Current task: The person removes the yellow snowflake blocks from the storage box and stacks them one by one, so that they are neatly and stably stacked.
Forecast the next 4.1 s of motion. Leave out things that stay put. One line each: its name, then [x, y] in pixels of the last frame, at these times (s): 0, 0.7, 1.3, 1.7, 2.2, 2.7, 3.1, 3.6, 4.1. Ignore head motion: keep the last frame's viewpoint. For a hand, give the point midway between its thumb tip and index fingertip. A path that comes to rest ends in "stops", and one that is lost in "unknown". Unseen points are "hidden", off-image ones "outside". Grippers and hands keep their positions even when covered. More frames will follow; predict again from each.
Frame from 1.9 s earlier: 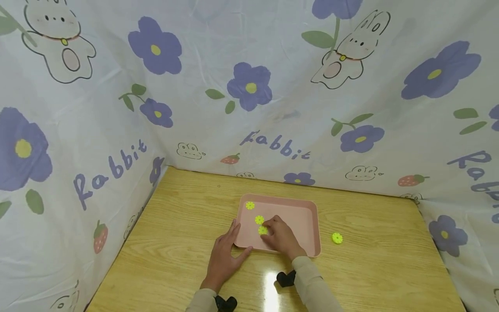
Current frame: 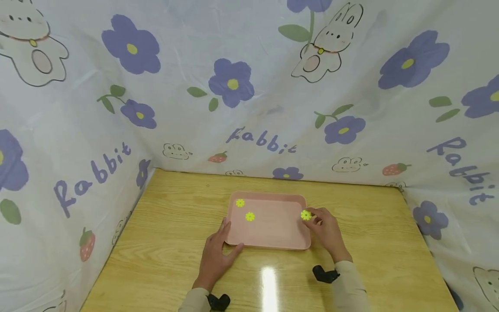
yellow snowflake block: [306, 215] [330, 228] [327, 228] stops
yellow snowflake block: [249, 217] [249, 217] [249, 217] [249, 217] [249, 217] [249, 217] [249, 217] [249, 219] [258, 225]
right hand: [296, 215] [320, 224] [316, 226] [317, 227] [319, 220] [282, 207] [252, 213] [241, 217] [250, 225]

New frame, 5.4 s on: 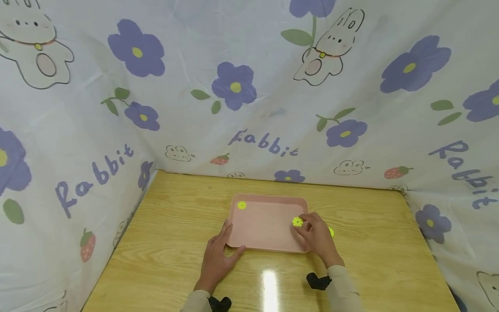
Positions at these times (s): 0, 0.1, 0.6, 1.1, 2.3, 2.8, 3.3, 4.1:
yellow snowflake block: [297, 222] [302, 222] [329, 224] [332, 229] hidden [329, 233] stops
yellow snowflake block: [242, 205] [242, 205] [242, 205] [242, 205] [242, 205] [242, 205] [241, 207] [258, 226]
right hand: [288, 222] [293, 222] [319, 222] [322, 227] [314, 218] [260, 205] [234, 207] [249, 226]

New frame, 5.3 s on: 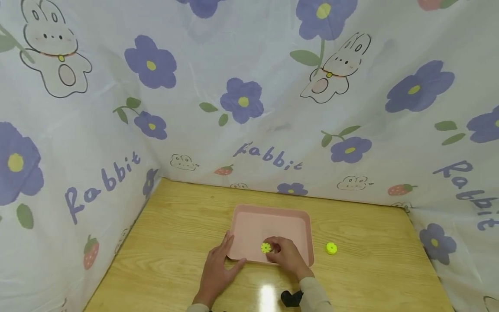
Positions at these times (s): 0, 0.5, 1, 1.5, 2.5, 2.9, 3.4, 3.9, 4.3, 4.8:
yellow snowflake block: [266, 248] [266, 248] [267, 248] [266, 248] [273, 239] [280, 239] [288, 238] [292, 238] [297, 237] [301, 238]
right hand: [257, 246] [257, 247] [257, 246] [258, 247] [265, 239] [271, 238] [278, 238] [282, 238] [287, 237] [291, 237]

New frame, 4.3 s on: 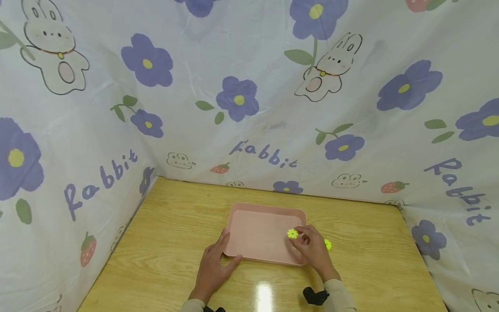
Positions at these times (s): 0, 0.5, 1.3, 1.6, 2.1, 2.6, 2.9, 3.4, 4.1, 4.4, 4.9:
yellow snowflake block: [292, 233] [297, 233] [300, 233] [302, 234] [303, 234] [306, 234] [308, 235] [312, 235] [315, 236] [318, 235] [325, 238]
right hand: [283, 233] [287, 233] [291, 233] [292, 232] [294, 233] [296, 233] [298, 234] [301, 234] [304, 235] [308, 235] [315, 237]

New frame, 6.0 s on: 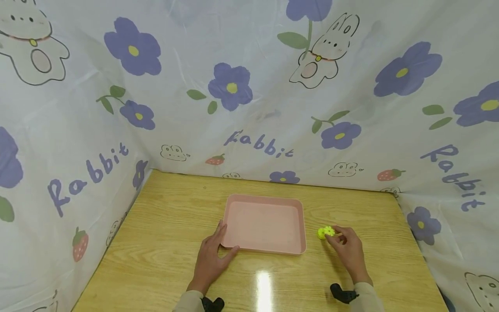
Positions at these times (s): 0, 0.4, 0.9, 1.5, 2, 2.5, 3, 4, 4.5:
right hand: [320, 230] [317, 231] [315, 231] [314, 231] [314, 231] [315, 232] [315, 230] [309, 231] [309, 231]

